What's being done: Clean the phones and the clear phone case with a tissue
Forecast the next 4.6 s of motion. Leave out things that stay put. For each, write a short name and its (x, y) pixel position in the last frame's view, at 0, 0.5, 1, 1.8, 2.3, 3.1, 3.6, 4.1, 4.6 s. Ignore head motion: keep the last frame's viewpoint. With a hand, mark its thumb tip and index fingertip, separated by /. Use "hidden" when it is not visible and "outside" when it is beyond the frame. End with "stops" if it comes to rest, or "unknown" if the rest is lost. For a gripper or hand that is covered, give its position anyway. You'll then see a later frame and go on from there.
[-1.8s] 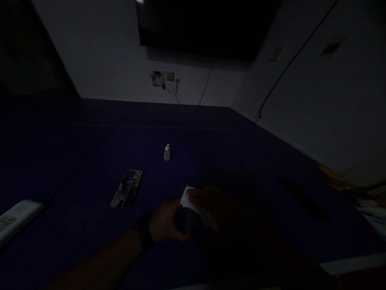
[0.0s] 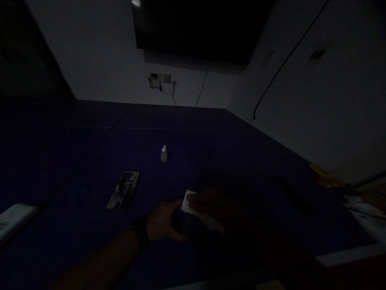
blue-gray smartphone: (189, 216) (189, 204) (189, 203) (187, 202) (187, 204) (187, 205) (186, 204) (185, 201) (185, 199)
white folded tissue: (195, 207) (194, 184) (188, 205) (191, 182) (194, 184) (192, 189) (191, 190) (190, 188) (191, 183)
left hand: (189, 246)/(190, 211) (193, 229)/(189, 215) (194, 231)/(193, 213) (193, 225)/(185, 213) (193, 226)/(186, 215) (193, 230)/(186, 217) (193, 229)/(189, 212) (193, 222)/(187, 207) (193, 222)/(186, 209)
right hand: (206, 224)/(191, 205) (201, 197)/(188, 180) (199, 216)/(183, 206) (200, 191)/(186, 183) (203, 195)/(187, 183) (202, 201)/(188, 187) (202, 201)/(186, 189) (199, 198)/(184, 187) (199, 197)/(186, 184)

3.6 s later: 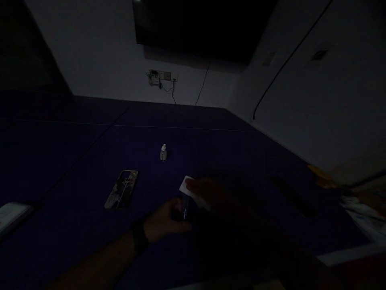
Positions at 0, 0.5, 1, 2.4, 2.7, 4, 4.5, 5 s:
blue-gray smartphone: (186, 205) (185, 201) (185, 199) (180, 197) (179, 199) (181, 201) (180, 205) (185, 205)
white folded tissue: (191, 190) (190, 188) (191, 183) (186, 218) (186, 236) (197, 226) (228, 179) (224, 178)
left hand: (193, 230)/(189, 212) (193, 223)/(186, 207) (193, 223)/(185, 210) (184, 197)/(179, 200) (182, 193)/(180, 200) (179, 187)/(184, 205) (165, 215)/(183, 197) (181, 196)/(192, 200)
right hand: (202, 202)/(186, 189) (199, 198)/(184, 187) (199, 197)/(186, 184) (200, 230)/(184, 220) (192, 245)/(180, 234) (206, 243)/(189, 226) (236, 191)/(225, 176) (229, 186)/(221, 176)

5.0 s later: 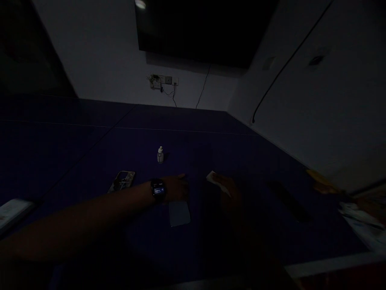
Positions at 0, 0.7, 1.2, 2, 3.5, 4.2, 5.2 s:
white folded tissue: (216, 180) (195, 186) (184, 190) (183, 191) (182, 188) (181, 190) (187, 188)
left hand: (176, 198)/(186, 201) (170, 228)/(175, 182) (170, 233)/(174, 180) stops
right hand: (221, 188)/(213, 179) (197, 192)/(192, 182) (189, 197)/(179, 189) (188, 195)/(178, 190) (186, 194)/(177, 190) (188, 197)/(177, 190) (190, 194)/(180, 190)

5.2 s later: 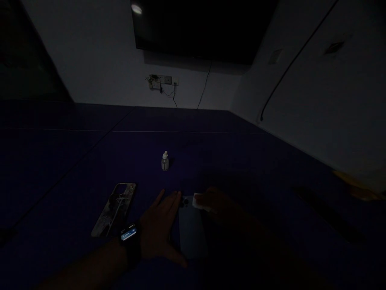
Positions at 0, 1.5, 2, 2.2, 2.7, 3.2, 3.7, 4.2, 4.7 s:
white folded tissue: (200, 203) (199, 202) (196, 202) (196, 200) (196, 205) (195, 200) (190, 202) (191, 199) (193, 224)
right hand: (205, 211)/(192, 205) (206, 210)/(192, 204) (197, 207)/(191, 204) (198, 205)/(192, 203) (197, 207)/(192, 207) (195, 204)/(191, 203) (189, 206)/(185, 204) (192, 204)/(186, 204) (196, 231)/(189, 230)

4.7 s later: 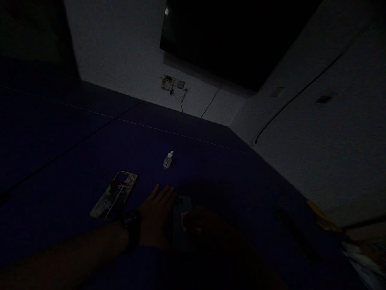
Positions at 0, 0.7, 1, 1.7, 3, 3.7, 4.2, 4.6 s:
white folded tissue: (186, 222) (189, 220) (196, 211) (190, 211) (189, 213) (181, 210) (180, 226) (183, 215)
right hand: (188, 229)/(182, 227) (190, 223)/(185, 220) (196, 213)/(190, 211) (189, 215)/(186, 216) (186, 218)/(184, 217) (179, 215)/(177, 216) (177, 226)/(175, 224) (181, 219)/(178, 220)

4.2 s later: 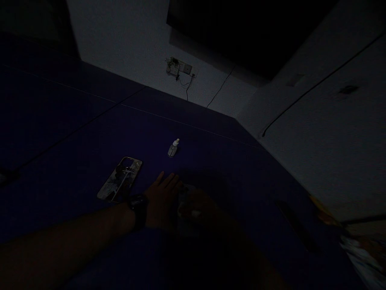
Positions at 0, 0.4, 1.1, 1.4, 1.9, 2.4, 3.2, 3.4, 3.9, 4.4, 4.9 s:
white folded tissue: (185, 211) (188, 202) (184, 224) (184, 217) (185, 227) (192, 210) (199, 226) (200, 222) (192, 182) (192, 194) (189, 193)
right hand: (182, 212)/(179, 210) (186, 205)/(182, 206) (183, 234)/(178, 234) (184, 221)/(179, 223) (180, 227)/(178, 230) (193, 218)/(187, 220) (198, 227)/(194, 229) (196, 235)/(193, 224) (190, 185)/(186, 183) (190, 196)/(187, 198) (187, 196)/(182, 198)

